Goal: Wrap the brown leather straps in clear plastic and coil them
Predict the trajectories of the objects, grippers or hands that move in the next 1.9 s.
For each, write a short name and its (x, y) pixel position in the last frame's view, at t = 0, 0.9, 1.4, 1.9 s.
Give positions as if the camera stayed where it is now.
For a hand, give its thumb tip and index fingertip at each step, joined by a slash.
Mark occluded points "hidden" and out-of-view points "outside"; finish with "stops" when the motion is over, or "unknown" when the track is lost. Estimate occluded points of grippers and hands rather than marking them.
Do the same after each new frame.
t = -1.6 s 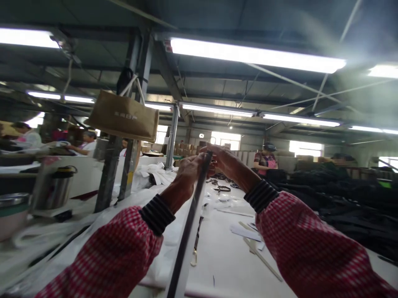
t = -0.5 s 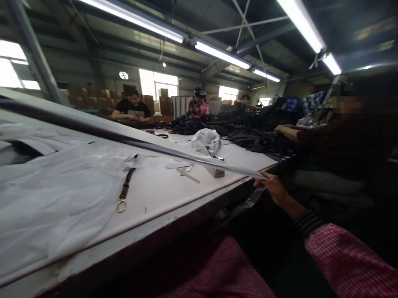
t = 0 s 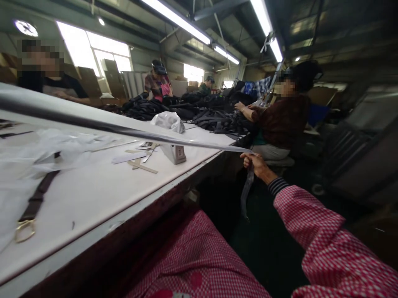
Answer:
brown leather strap in clear plastic sleeve: (127, 131) (159, 177) (143, 192) (135, 198)
right hand: (242, 151)/(242, 158) (178, 179)/(169, 172) (165, 172)/(150, 172) (157, 172)/(141, 173)

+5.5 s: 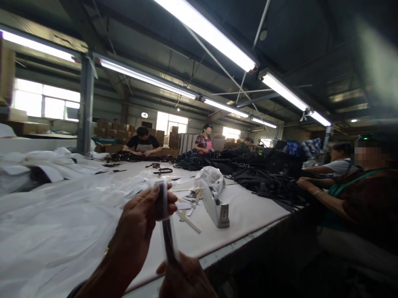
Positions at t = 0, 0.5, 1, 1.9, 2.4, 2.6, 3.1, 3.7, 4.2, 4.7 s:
brown leather strap in clear plastic sleeve: (165, 211) (182, 270) (159, 221) (151, 234) (160, 241) (163, 238) (164, 240) (151, 232) (152, 235) (156, 224)
right hand: (167, 272)/(159, 272) (189, 239)/(193, 240) (174, 224)/(170, 215) (165, 245)/(159, 251) (174, 237)/(175, 238) (175, 239)/(164, 232) (173, 238)/(163, 239) (156, 239)/(149, 237) (162, 233)/(155, 229) (158, 235)/(153, 233)

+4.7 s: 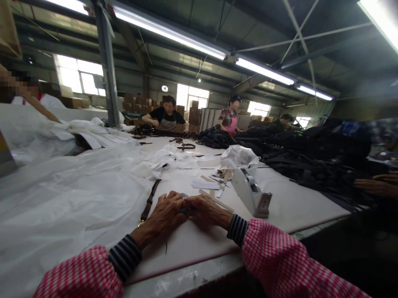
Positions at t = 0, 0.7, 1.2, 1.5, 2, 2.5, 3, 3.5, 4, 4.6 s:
brown leather strap in clear plastic sleeve: (185, 203) (178, 201) (168, 198) (168, 200) (169, 203) (172, 201) (181, 211) (178, 210) (177, 210) (183, 212)
beige cardboard strip: (214, 199) (214, 199) (210, 194) (203, 192) (185, 205) (184, 207) (183, 209) (182, 211) hidden hidden
left hand: (186, 215)/(188, 212) (181, 203)/(174, 209) (168, 188)/(169, 191) unknown
right hand: (189, 214)/(183, 212) (215, 189)/(215, 192) (224, 197)/(222, 201) (215, 198)/(216, 204) (200, 211)/(196, 216) (185, 203)/(182, 210) (183, 216)/(185, 220) (182, 216)/(184, 206) (180, 213)/(184, 213) (185, 213)/(184, 215)

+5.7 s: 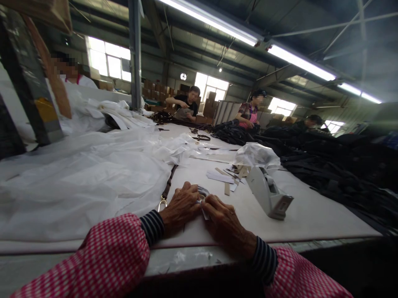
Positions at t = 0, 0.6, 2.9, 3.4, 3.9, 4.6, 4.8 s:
brown leather strap in clear plastic sleeve: (201, 197) (202, 199) (205, 187) (198, 180) (199, 182) stops
left hand: (204, 203)/(200, 207) (205, 208)/(199, 210) (204, 189)/(198, 196) (198, 179)/(192, 190) unknown
right hand: (209, 214)/(202, 211) (207, 220)/(200, 208) (287, 191)/(286, 196) (296, 194)/(298, 196) (289, 207)/(299, 216) (206, 189)/(209, 199) (204, 188)/(208, 198)

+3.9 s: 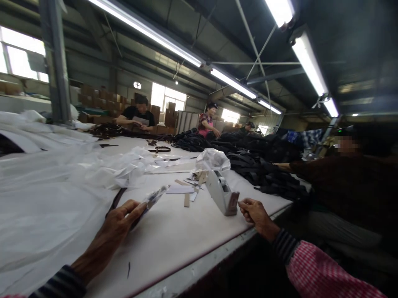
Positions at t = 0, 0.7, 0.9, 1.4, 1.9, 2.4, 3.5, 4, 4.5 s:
brown leather strap in clear plastic sleeve: (148, 205) (150, 207) (149, 207) (148, 208) (147, 210) (136, 217) (152, 232) hidden hidden
right hand: (237, 203)/(244, 209) (153, 212)/(159, 222) (152, 212)/(159, 221) (153, 211)/(161, 220) (149, 210)/(160, 219) (146, 202)/(149, 213) (168, 223)/(164, 226) outside (152, 205)/(150, 206)

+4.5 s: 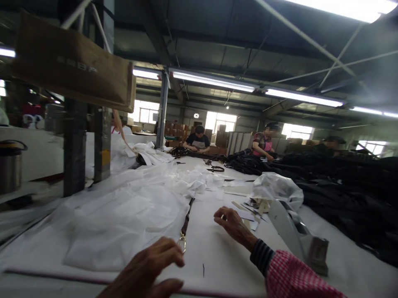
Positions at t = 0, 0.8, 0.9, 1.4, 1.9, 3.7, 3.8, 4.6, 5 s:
brown leather strap with gold clasp: (187, 219) (187, 219) (187, 219) (197, 208) (238, 227) (232, 227) stops
left hand: (193, 274)/(196, 261) (197, 221)/(195, 218) (187, 215)/(186, 212) (196, 223)/(199, 220) (191, 220)/(192, 220) unknown
right hand: (217, 218)/(215, 219) (208, 190)/(209, 193) (206, 190)/(207, 194) (200, 210)/(200, 209) (241, 223)/(241, 224) outside outside outside outside

